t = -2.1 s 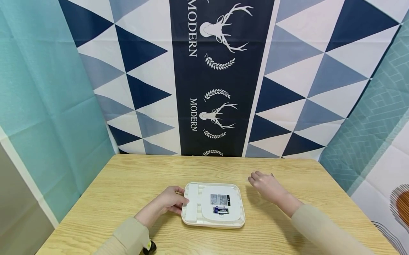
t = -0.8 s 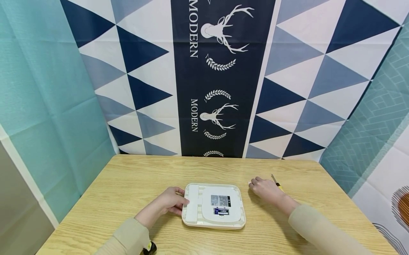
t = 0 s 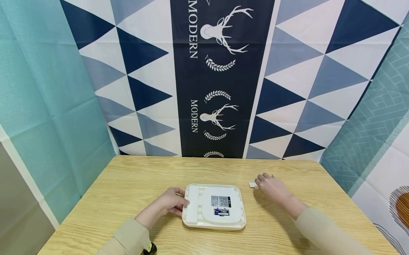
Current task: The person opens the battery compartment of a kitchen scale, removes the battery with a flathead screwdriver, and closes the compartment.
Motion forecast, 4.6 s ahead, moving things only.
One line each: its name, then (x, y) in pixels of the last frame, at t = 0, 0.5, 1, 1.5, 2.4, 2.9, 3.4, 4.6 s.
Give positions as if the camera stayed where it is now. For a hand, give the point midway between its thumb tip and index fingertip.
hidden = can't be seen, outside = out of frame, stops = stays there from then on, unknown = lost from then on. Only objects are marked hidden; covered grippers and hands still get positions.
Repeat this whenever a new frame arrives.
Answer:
yellow-handled flathead screwdriver: hidden hidden (277, 185) (278, 185) (278, 187) (278, 187) (278, 186) (274, 177)
right hand: (267, 184) (278, 181) (283, 182) (286, 187) (286, 187) (285, 187) (286, 187) (284, 178)

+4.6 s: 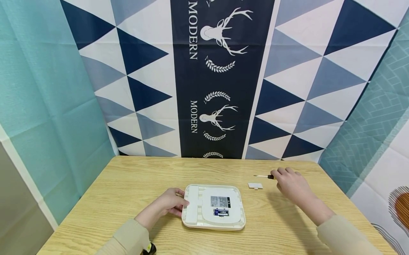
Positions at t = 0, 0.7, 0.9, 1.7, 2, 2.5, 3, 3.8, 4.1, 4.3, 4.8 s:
yellow-handled flathead screwdriver: (273, 177) (267, 176) (265, 178) (255, 191) (252, 195) (248, 202) (245, 204) (243, 204) (241, 203) stops
right hand: (283, 179) (278, 177) (276, 178) (265, 187) (261, 193) (259, 200) (256, 203) (252, 201) (250, 200) stops

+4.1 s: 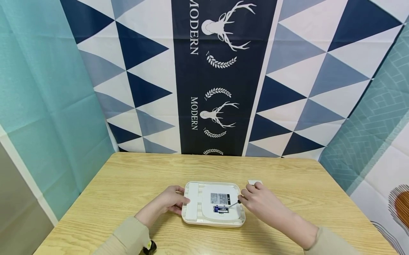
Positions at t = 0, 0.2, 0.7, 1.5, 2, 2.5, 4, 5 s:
yellow-handled flathead screwdriver: (241, 200) (240, 200) (238, 201) (242, 202) (246, 207) (248, 209) (248, 204) (244, 205)
right hand: (250, 198) (249, 197) (248, 198) (252, 199) (256, 204) (255, 209) (257, 202) (254, 202)

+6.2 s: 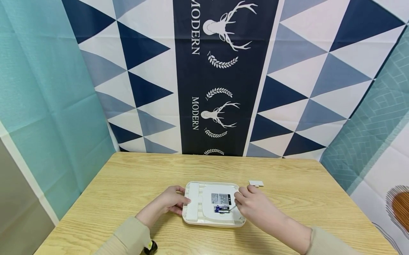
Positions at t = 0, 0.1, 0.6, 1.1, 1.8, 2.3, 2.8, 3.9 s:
yellow-handled flathead screwdriver: (238, 204) (238, 204) (241, 204) (240, 204) (240, 203) (244, 206) (247, 208) (249, 211)
right hand: (246, 200) (246, 201) (251, 201) (248, 201) (249, 202) (252, 206) (256, 207) (258, 210)

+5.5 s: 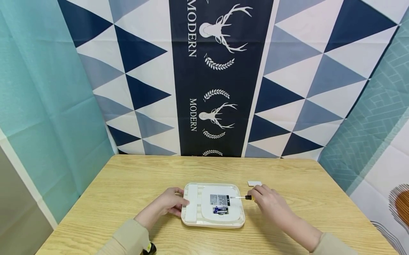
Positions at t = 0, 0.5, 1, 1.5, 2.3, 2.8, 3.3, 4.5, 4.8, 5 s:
yellow-handled flathead screwdriver: (251, 198) (257, 191) (264, 180) (266, 176) (272, 173) (272, 177) (270, 180) stops
right hand: (258, 197) (264, 190) (270, 180) (273, 176) (279, 175) (279, 178) (275, 180) (275, 179) (274, 177) (273, 176)

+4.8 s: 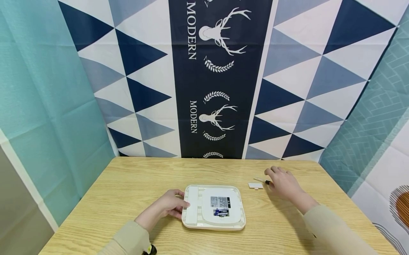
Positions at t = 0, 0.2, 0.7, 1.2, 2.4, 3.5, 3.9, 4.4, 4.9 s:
right hand: (275, 179) (274, 178) (270, 178) (260, 181) (239, 206) (232, 212) (231, 212) (231, 212) (234, 208)

